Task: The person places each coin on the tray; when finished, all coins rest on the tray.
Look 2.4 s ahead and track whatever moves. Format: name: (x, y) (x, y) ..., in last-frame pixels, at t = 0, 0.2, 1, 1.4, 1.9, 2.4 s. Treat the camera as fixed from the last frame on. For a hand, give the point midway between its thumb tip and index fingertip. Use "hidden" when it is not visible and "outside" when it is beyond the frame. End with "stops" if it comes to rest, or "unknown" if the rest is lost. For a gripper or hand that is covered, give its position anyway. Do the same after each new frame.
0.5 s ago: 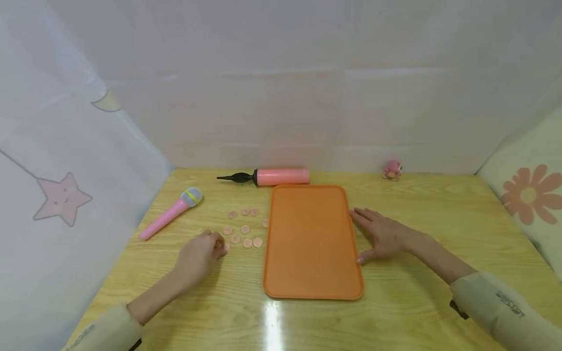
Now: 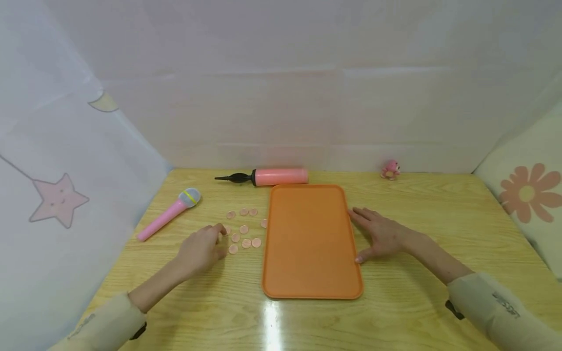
pink coin: (233, 249) (234, 248) (236, 245) (236, 244) (239, 235) (288, 199)
left hand: (219, 245) (225, 247) (228, 245) (227, 246) (231, 236) (281, 200)

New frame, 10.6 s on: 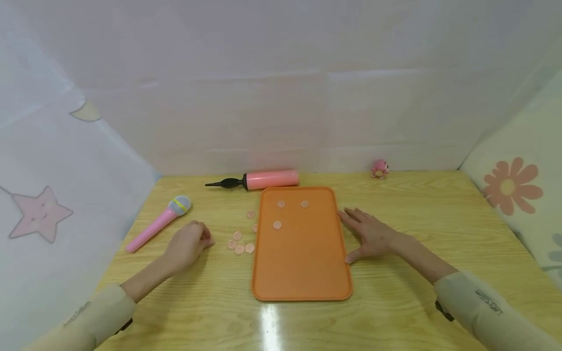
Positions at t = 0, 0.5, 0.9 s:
pink coin: (211, 242) (213, 239) (268, 212)
left hand: (204, 241) (206, 242) (260, 214)

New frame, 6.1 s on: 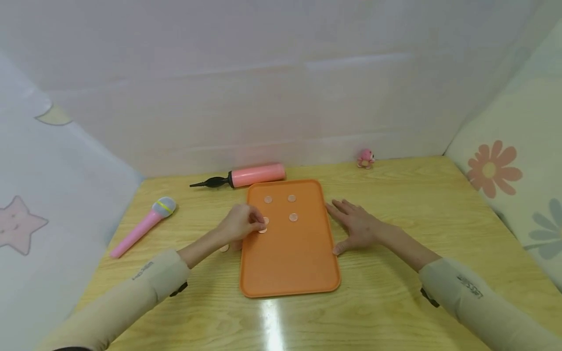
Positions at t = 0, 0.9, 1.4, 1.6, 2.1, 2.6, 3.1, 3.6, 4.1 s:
pink coin: hidden hidden (219, 241) (220, 243) (230, 235) (289, 228) stops
left hand: (258, 225) (223, 241) (216, 247) (215, 247) (224, 235) (283, 223) (285, 225) (284, 226) (223, 223)

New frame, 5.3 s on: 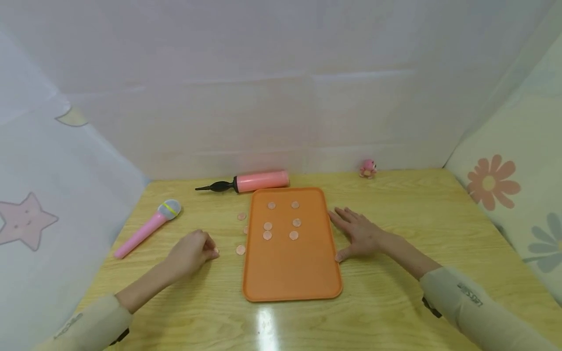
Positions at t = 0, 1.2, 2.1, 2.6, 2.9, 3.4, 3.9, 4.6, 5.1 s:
pink coin: (215, 251) (266, 249) stops
pink coin: (241, 250) hidden hidden (237, 247) (235, 246) (261, 265) stops
left hand: (209, 251) (262, 246) (238, 237) (230, 246) (226, 247) (255, 262) (257, 266) (236, 230) (236, 237)

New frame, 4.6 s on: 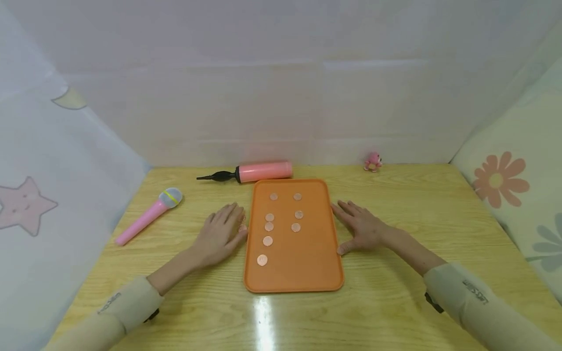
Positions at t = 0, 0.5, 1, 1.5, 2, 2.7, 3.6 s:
pink coin: hidden hidden (233, 220) (224, 224) (228, 222) (302, 256) (300, 255)
left hand: (238, 222) (238, 229) (228, 223) (217, 224) (221, 222) (298, 252) (251, 238)

